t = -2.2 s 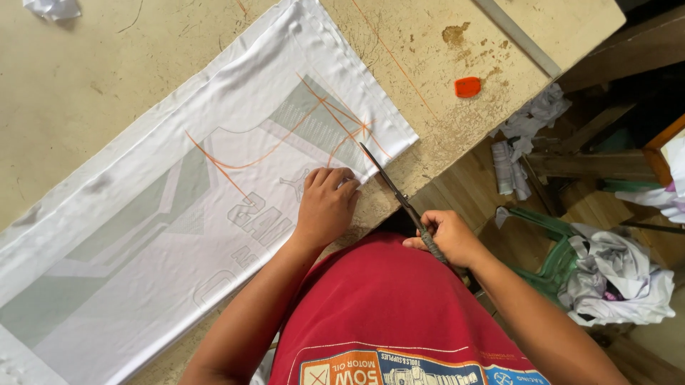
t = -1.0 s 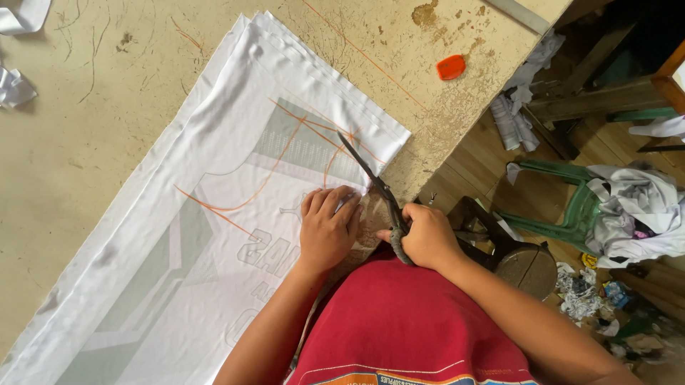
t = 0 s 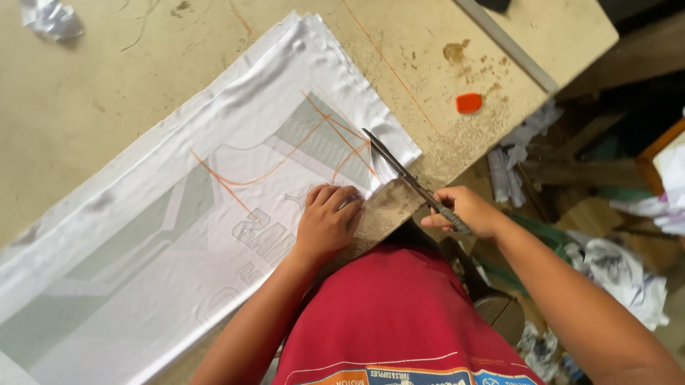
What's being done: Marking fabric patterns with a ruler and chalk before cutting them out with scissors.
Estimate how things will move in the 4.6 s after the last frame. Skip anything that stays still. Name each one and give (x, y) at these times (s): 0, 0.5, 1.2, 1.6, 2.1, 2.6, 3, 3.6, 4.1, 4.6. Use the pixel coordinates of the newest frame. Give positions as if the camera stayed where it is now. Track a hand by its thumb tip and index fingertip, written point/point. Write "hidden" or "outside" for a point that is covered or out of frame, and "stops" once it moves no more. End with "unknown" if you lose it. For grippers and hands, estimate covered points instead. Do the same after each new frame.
large dark metal scissors: (415, 185) (401, 159) (395, 153) (378, 144) (376, 133) (370, 86) (359, 81) stops
left hand: (360, 207)/(360, 202) (365, 206)/(360, 208) (375, 209)/(364, 209) (375, 209)/(364, 209) (383, 202)/(366, 191) (395, 184)/(361, 177) (395, 181)/(363, 175) (395, 179)/(366, 171) stops
right hand: (425, 225)/(434, 216) (415, 195)/(427, 185) (408, 191)/(421, 181) (387, 175)/(403, 166) (397, 162)/(408, 158) (417, 85)/(411, 66) (405, 71)/(397, 56) (407, 74)/(397, 57) (406, 74)/(395, 55) (404, 76)/(393, 52)

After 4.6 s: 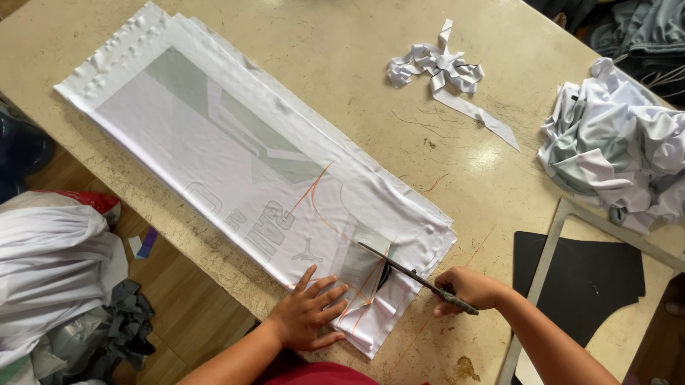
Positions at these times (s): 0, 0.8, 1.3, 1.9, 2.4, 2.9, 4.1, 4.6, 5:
large dark metal scissors: (420, 280) (416, 273) (414, 273) (387, 258) (380, 256) (365, 253) (329, 242) (314, 232) (309, 218)
left hand: (346, 338)/(344, 306) (346, 331)/(346, 301) (346, 331)/(346, 300) (346, 329)/(346, 299) (345, 329)/(344, 300) (343, 329)/(340, 301) (269, 226)/(269, 216) (260, 200)/(259, 187) (259, 198)/(257, 185)
right hand: (432, 319)/(448, 304) (433, 310)/(445, 302) (434, 311)/(445, 302) (402, 298)/(419, 285) (393, 294)/(410, 286) (370, 294)/(400, 283) (351, 295)/(339, 286) (317, 281)/(325, 282) (308, 270)/(309, 265)

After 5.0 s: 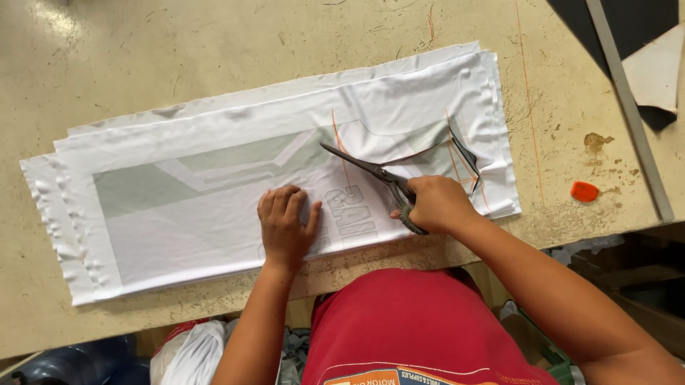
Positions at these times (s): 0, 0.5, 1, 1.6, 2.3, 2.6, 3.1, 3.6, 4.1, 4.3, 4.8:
large dark metal scissors: (383, 174) (374, 180) (356, 175) (345, 162) (334, 135) (468, 107) (560, 90) stops
white fabric offcut: hidden hidden hidden hidden (416, 109) (416, 109) (416, 109) (434, 110) (504, 236) (519, 258) (661, 282)
left hand: (319, 203)/(305, 196) (319, 204)/(304, 195) (320, 205)/(303, 196) (319, 206)/(301, 195) (319, 206)/(301, 196) (318, 206)/(301, 197) (322, 207)/(303, 199) (319, 203)/(301, 199) (447, 200)/(451, 170) (481, 224)/(501, 214) (418, 228)/(418, 221)
right hand: (420, 210)/(415, 205) (380, 223)/(401, 220) (348, 221)/(380, 222) (338, 205)/(360, 209) (325, 178)/(346, 179) (436, 142)/(450, 146) (504, 141)/(512, 128) (482, 141)/(486, 140) (571, 210)/(560, 207) (550, 223)/(510, 218) outside

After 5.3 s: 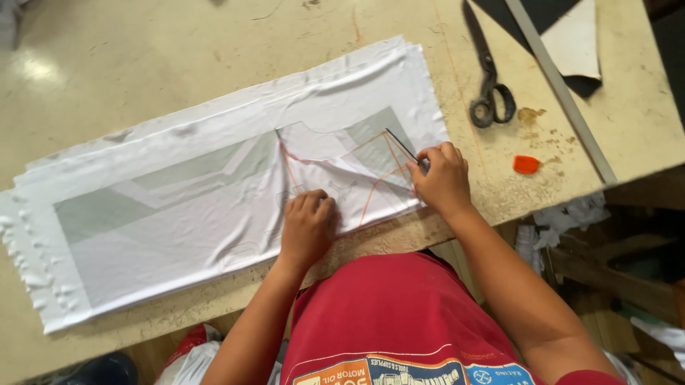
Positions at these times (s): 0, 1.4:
left hand: (336, 212)/(331, 204) (336, 199)/(298, 160)
right hand: (409, 166)/(421, 161) (391, 219)/(398, 170)

